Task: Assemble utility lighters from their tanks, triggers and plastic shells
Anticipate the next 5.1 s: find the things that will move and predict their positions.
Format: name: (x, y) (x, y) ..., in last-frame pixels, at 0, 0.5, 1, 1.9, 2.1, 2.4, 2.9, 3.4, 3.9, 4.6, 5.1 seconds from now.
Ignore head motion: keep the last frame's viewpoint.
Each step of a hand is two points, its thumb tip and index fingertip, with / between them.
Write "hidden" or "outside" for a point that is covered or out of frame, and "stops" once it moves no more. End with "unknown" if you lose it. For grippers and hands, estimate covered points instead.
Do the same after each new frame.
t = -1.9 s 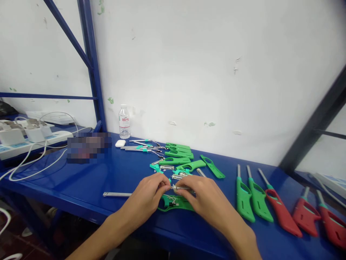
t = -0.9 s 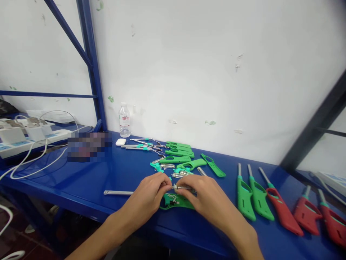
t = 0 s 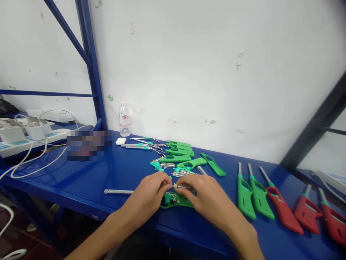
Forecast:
clear lighter fuel tank: (183, 186) (183, 187) (182, 187) (183, 187) (183, 187) (183, 187) (183, 186) (185, 190) (183, 194) (185, 191) (185, 190)
left hand: (170, 183)/(170, 191) (171, 183)/(170, 191) (171, 183)/(170, 191) (170, 184)/(170, 191) (170, 184)/(170, 191) (171, 184)/(171, 191) (168, 183)/(171, 188) (154, 189)/(160, 187) (159, 195)/(166, 198) (158, 193)/(171, 195) (161, 196)/(174, 195)

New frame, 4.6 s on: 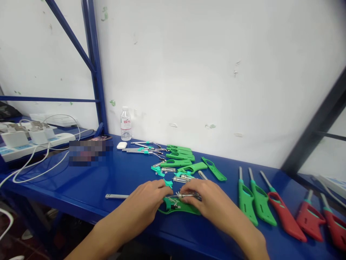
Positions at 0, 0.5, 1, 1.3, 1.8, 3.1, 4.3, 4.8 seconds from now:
left hand: (159, 199)/(172, 200) (162, 201)/(175, 201) (168, 203)/(174, 205) (170, 199)/(174, 203) (171, 195)/(173, 201) (168, 193)/(171, 201) (172, 212)/(172, 204) (172, 211)/(173, 205)

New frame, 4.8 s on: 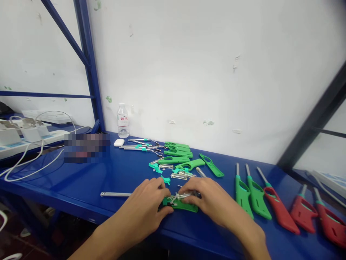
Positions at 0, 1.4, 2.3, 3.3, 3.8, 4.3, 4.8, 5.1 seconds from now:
green plastic shell half: (212, 166) (212, 166) (211, 166) (228, 168) (185, 185) (180, 188) (170, 197) (169, 200)
left hand: (169, 208)/(171, 201) (169, 209)/(168, 203) (169, 208)/(169, 202) (164, 191)/(169, 188) (160, 180)/(163, 186) (157, 185)/(164, 177) (147, 194)/(151, 196) (145, 195)/(148, 199)
right hand: (184, 197)/(179, 197) (184, 191)/(177, 189) (219, 181)/(212, 174) (233, 173)/(228, 170) (202, 192)/(191, 185) (184, 194)/(180, 186) (170, 206)/(170, 194) (170, 208)/(169, 195)

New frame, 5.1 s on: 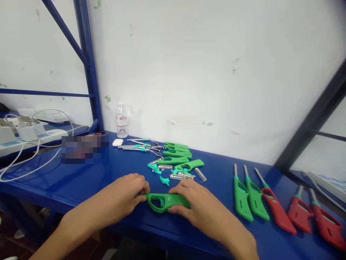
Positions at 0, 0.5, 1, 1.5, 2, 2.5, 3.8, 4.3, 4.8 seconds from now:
green plastic shell half: (168, 201) (169, 200) (167, 201) (167, 202) (168, 196) (177, 169) (164, 182) stops
left hand: (143, 196)/(147, 200) (144, 194)/(147, 200) (143, 198)/(145, 201) (140, 197)/(144, 201) (140, 199)/(149, 188) (153, 195)/(155, 199) (149, 194)/(151, 199) (152, 194)/(157, 196) (153, 195)/(158, 197)
right hand: (169, 209)/(168, 196) (168, 207)/(167, 194) (169, 211)/(166, 195) (169, 211)/(166, 194) (172, 204)/(168, 194) (181, 177)/(177, 180) (170, 188)/(168, 195) stops

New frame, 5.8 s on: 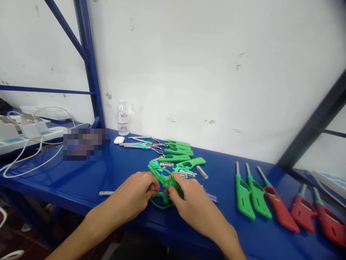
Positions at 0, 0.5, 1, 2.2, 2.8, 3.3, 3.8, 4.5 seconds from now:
green lighter body with metal nozzle: (164, 201) (164, 201) (171, 201) (167, 202) (167, 202) (167, 202) (167, 200) (179, 184)
green plastic shell half: (167, 179) (168, 179) (177, 172) (169, 197) (169, 197) (169, 197) (168, 197) (182, 181)
left hand: (152, 192)/(155, 195) (152, 191)/(156, 199) (152, 186)/(154, 195) (146, 194)/(151, 198) (145, 194)/(151, 198) (143, 193)/(149, 198) (145, 191)/(150, 195) (156, 174)/(161, 175)
right hand: (172, 187)/(172, 194) (173, 186)/(172, 193) (182, 174)/(181, 187) (165, 208)/(163, 192) (164, 209)/(163, 191) (164, 210)/(162, 194) (166, 211)/(168, 195) (180, 186)/(178, 186)

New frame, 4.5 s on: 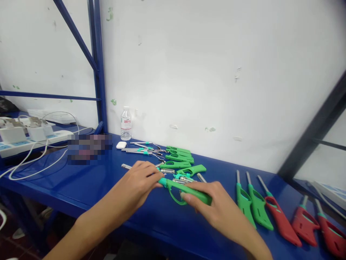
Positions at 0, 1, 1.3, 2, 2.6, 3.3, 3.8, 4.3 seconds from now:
green lighter body with metal nozzle: (181, 191) (198, 196) (196, 186) (199, 180) (183, 183) (183, 184) (177, 187) (177, 188)
green plastic shell half: (184, 188) (201, 196) (199, 186) (202, 180) (185, 182) (185, 182) (181, 184) (180, 186)
left hand: (158, 181)/(163, 181) (166, 181)/(175, 178) (160, 172)/(170, 160) (157, 177)/(168, 163) (162, 181)/(174, 169) (162, 181)/(175, 171) (168, 187)/(174, 184) (171, 189)/(176, 188)
right hand: (182, 193)/(180, 193) (212, 200)/(193, 179) (214, 206)/(189, 172) (213, 197)/(205, 179) (195, 174)/(188, 199) (200, 168)/(201, 201) (184, 191)/(179, 187) (182, 190)/(181, 191)

